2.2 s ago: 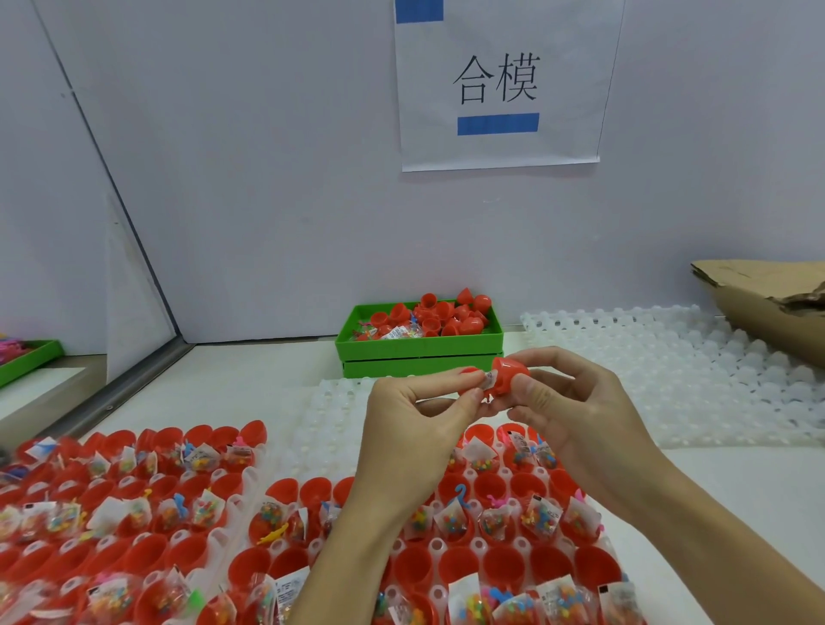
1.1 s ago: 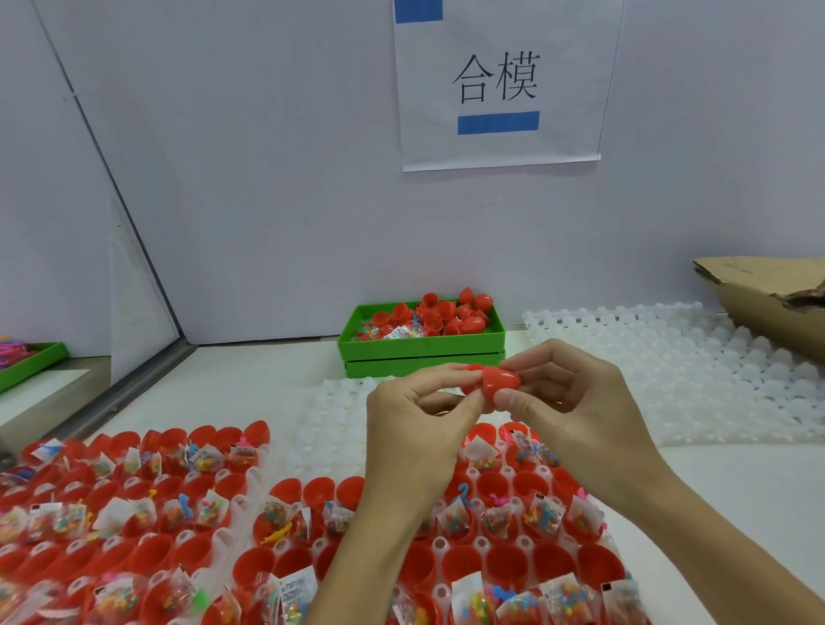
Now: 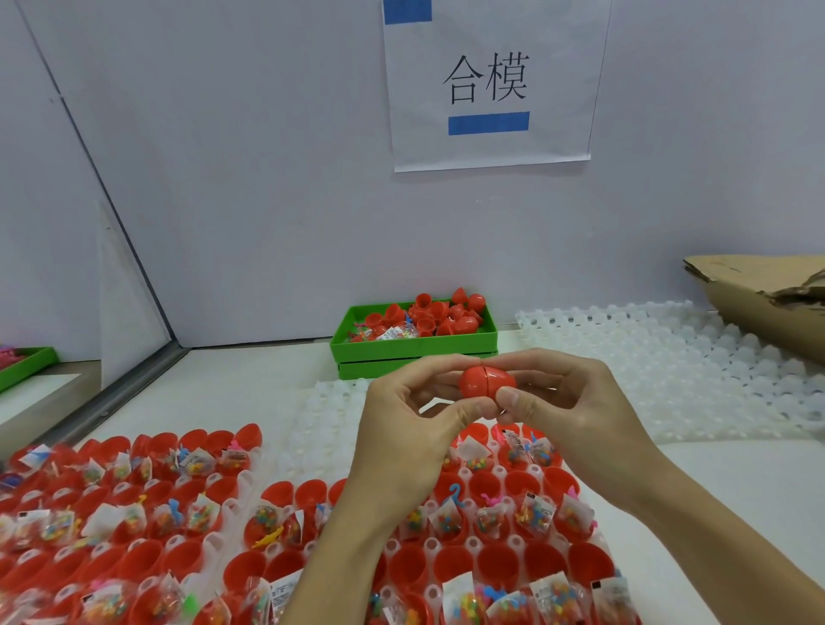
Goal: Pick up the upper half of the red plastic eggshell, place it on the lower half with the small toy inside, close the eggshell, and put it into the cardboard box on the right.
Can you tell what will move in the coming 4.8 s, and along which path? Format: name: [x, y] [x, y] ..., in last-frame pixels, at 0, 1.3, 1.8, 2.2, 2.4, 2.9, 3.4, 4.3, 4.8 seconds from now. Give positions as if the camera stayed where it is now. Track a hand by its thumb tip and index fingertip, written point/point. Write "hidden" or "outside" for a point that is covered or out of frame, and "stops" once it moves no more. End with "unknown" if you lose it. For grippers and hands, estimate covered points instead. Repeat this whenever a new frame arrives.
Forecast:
red plastic toy egg: [487, 384] [475, 393] [496, 390] [496, 387] [495, 394] [486, 397] [494, 390] [488, 401] [487, 398]
left hand: [498, 401]/[489, 361] [470, 397]/[485, 367] [507, 415]/[504, 356] [492, 387]/[503, 372] [491, 391]/[504, 378] [474, 381]/[500, 401] [483, 380]/[529, 398] [475, 380]/[519, 412] [462, 375]/[505, 414]
right hand: [497, 393]/[482, 363] [486, 399]/[451, 388] [482, 394]/[466, 375] [493, 385]/[469, 367] [495, 395]/[473, 375] [470, 428]/[459, 349] [491, 404]/[466, 368] [499, 419]/[471, 371] [476, 418]/[468, 372]

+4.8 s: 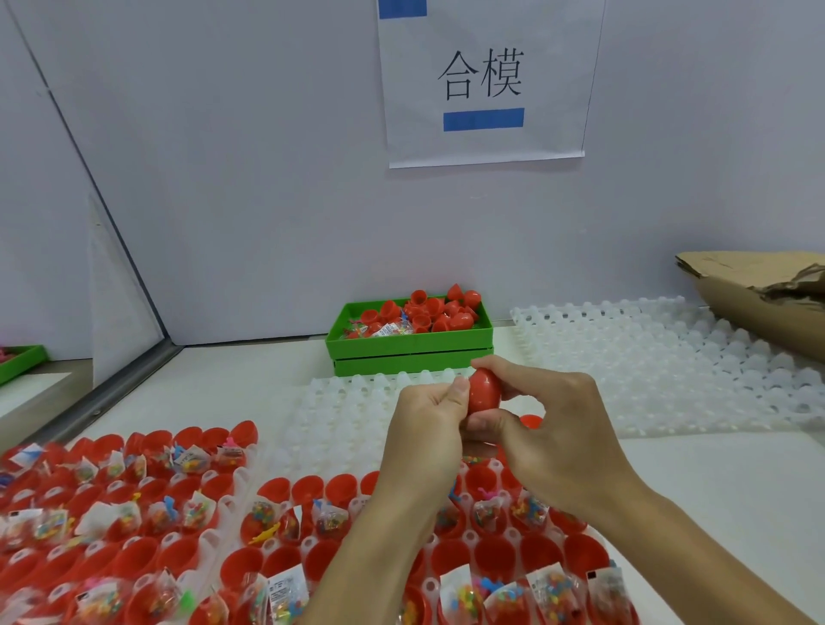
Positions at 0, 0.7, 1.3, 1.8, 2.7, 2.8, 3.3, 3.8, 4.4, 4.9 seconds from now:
red plastic toy egg: [483, 393] [474, 375] [481, 387] [441, 377] [472, 389] [474, 389] [646, 272] [805, 267] hidden hidden
left hand: [459, 370]/[501, 408] [468, 361]/[495, 372] [471, 369]/[505, 393] [468, 368]/[444, 367] [470, 374]/[466, 382] [472, 365]/[467, 380] [455, 346]/[464, 348] [451, 351]/[473, 359] [380, 403]/[392, 408] [390, 442]/[391, 449]
right hand: [472, 413]/[464, 367] [462, 402]/[462, 331] [484, 406]/[456, 369] [481, 397]/[467, 348] [455, 412]/[458, 360] [459, 403]/[455, 362] [654, 266]/[643, 269] [745, 271]/[718, 264] [585, 388]/[556, 380] [577, 388]/[548, 383]

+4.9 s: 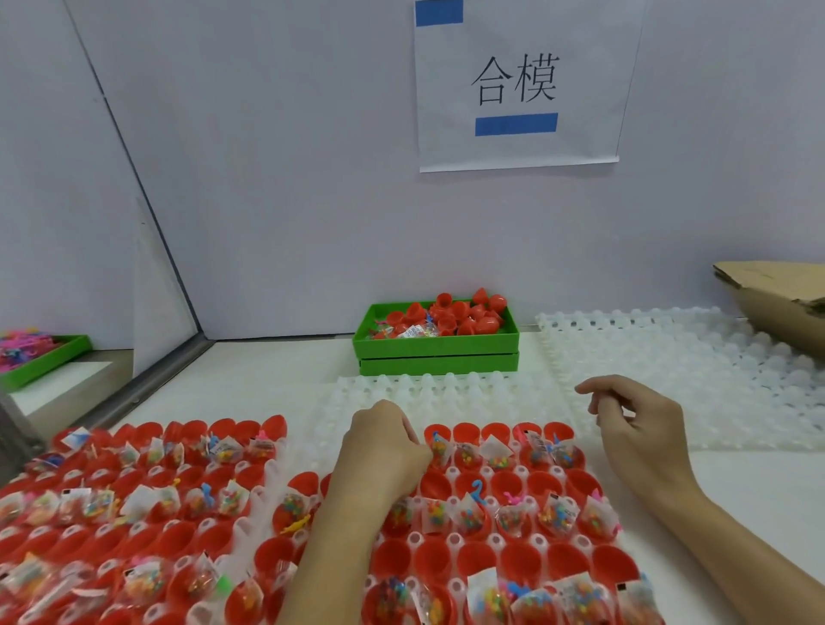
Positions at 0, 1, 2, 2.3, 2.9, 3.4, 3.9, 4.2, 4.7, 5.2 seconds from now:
red plastic toy egg: [438, 446] [432, 420] [525, 405] [524, 408] [525, 421] [523, 415] [525, 417] [527, 418] [537, 394] [542, 393]
left hand: [417, 443]/[417, 450] [424, 413]/[412, 441] [505, 400]/[513, 394] [520, 411]/[510, 391] [537, 442]/[529, 408] [537, 431]/[524, 400] [537, 434]/[528, 404] [544, 431]/[533, 394] [527, 396]/[533, 387] [528, 397]/[533, 389]
right hand: [607, 397]/[577, 391] [606, 385]/[575, 377] [522, 413]/[516, 385] [519, 419]/[512, 389] [523, 411]/[516, 408] [530, 411]/[524, 383] [537, 414]/[528, 393] [537, 411]/[522, 399] [528, 395]/[527, 367] [562, 385]/[543, 362]

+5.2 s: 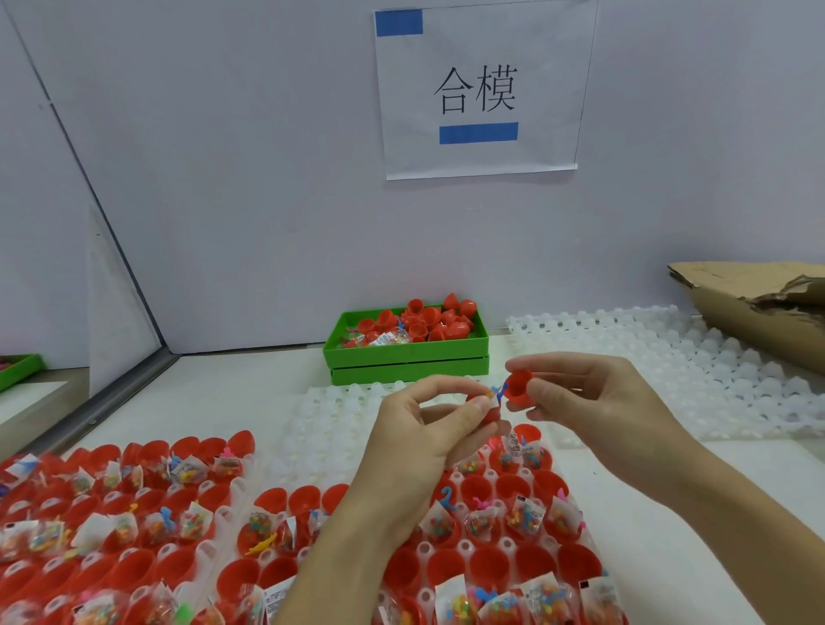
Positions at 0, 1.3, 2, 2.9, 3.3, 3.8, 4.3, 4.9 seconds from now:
red plastic toy egg: [504, 397] [502, 394] [494, 394] [494, 401] [494, 409] [495, 410] [483, 408] [489, 401]
left hand: [490, 402]/[495, 393] [500, 415]/[499, 374] [503, 411]/[495, 376] [495, 413]/[496, 379] [491, 419]/[494, 392] [479, 418]/[496, 401] [473, 418]/[487, 400] [489, 413]/[488, 371]
right hand: [524, 388]/[505, 366] [504, 411]/[498, 371] [503, 416]/[493, 372] [499, 421]/[494, 387] [502, 423]/[490, 399] [506, 420]/[492, 401] [487, 425]/[475, 396] [499, 405]/[490, 377]

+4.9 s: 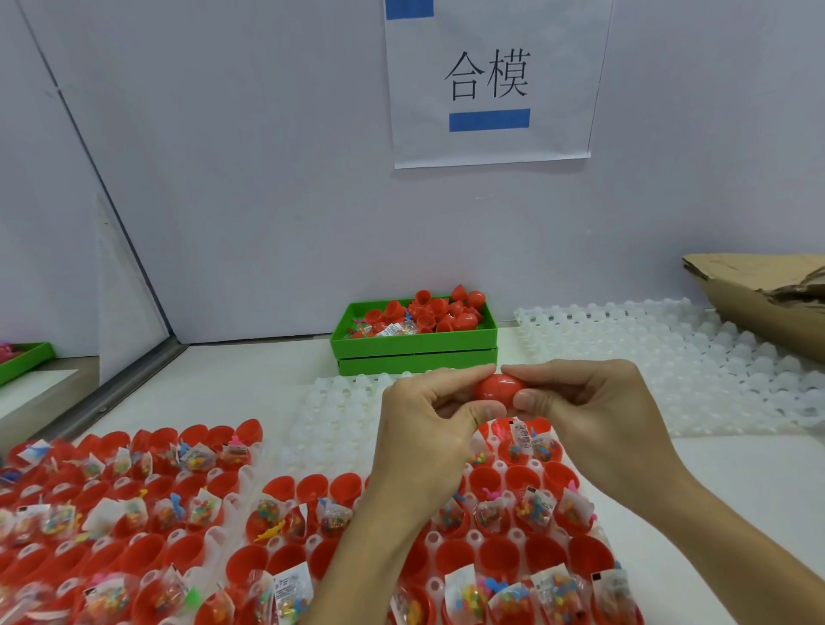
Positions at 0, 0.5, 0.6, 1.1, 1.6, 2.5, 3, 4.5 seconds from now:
red plastic toy egg: [500, 390] [503, 396] [501, 398] [503, 382] [508, 389] [506, 400] [509, 397] [523, 382]
left hand: [500, 403]/[499, 361] [477, 403]/[498, 367] [482, 402]/[501, 367] [488, 393]/[508, 367] [528, 413]/[504, 354] [507, 411]/[528, 380] [511, 404]/[537, 373] [534, 400]/[529, 370]
right hand: [511, 395]/[501, 366] [514, 401]/[492, 376] [514, 402]/[492, 379] [527, 373]/[500, 374] [502, 400]/[479, 374] [522, 385]/[473, 399] [520, 365]/[477, 399] [552, 332]/[470, 391]

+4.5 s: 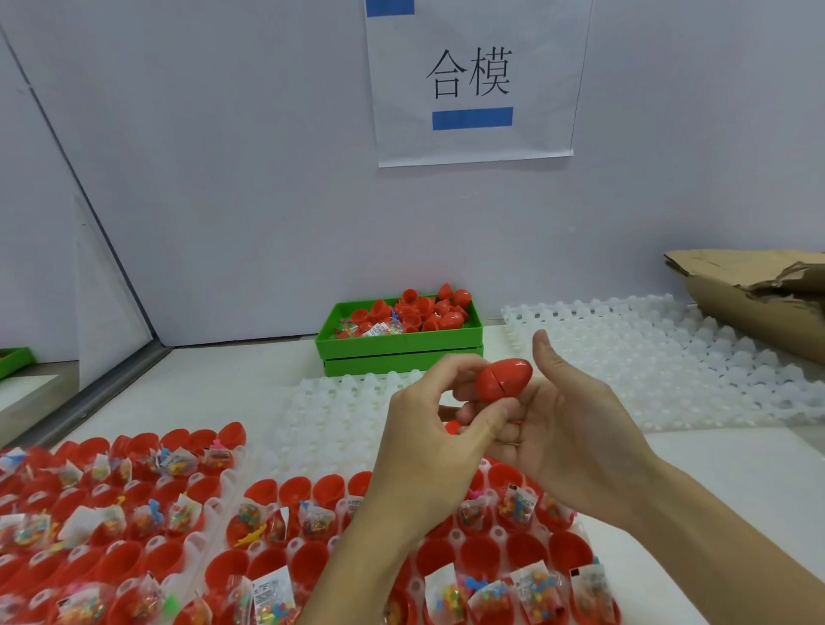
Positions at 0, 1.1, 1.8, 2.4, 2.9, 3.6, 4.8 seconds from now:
red plastic toy egg: [503, 380] [485, 386] [482, 392] [494, 403] [490, 404] [493, 405] [488, 383]
left hand: [514, 399]/[508, 369] [486, 384]/[491, 373] [491, 384]/[492, 383] [496, 399]/[501, 383] [491, 392]/[498, 380] [489, 384]/[497, 379] [482, 384]/[490, 381]
right hand: [531, 330]/[450, 390] [508, 357]/[488, 375] [490, 392]/[482, 389] [493, 395]/[490, 395] [490, 395]/[489, 396] [494, 394]/[490, 381] [499, 386]/[491, 364]

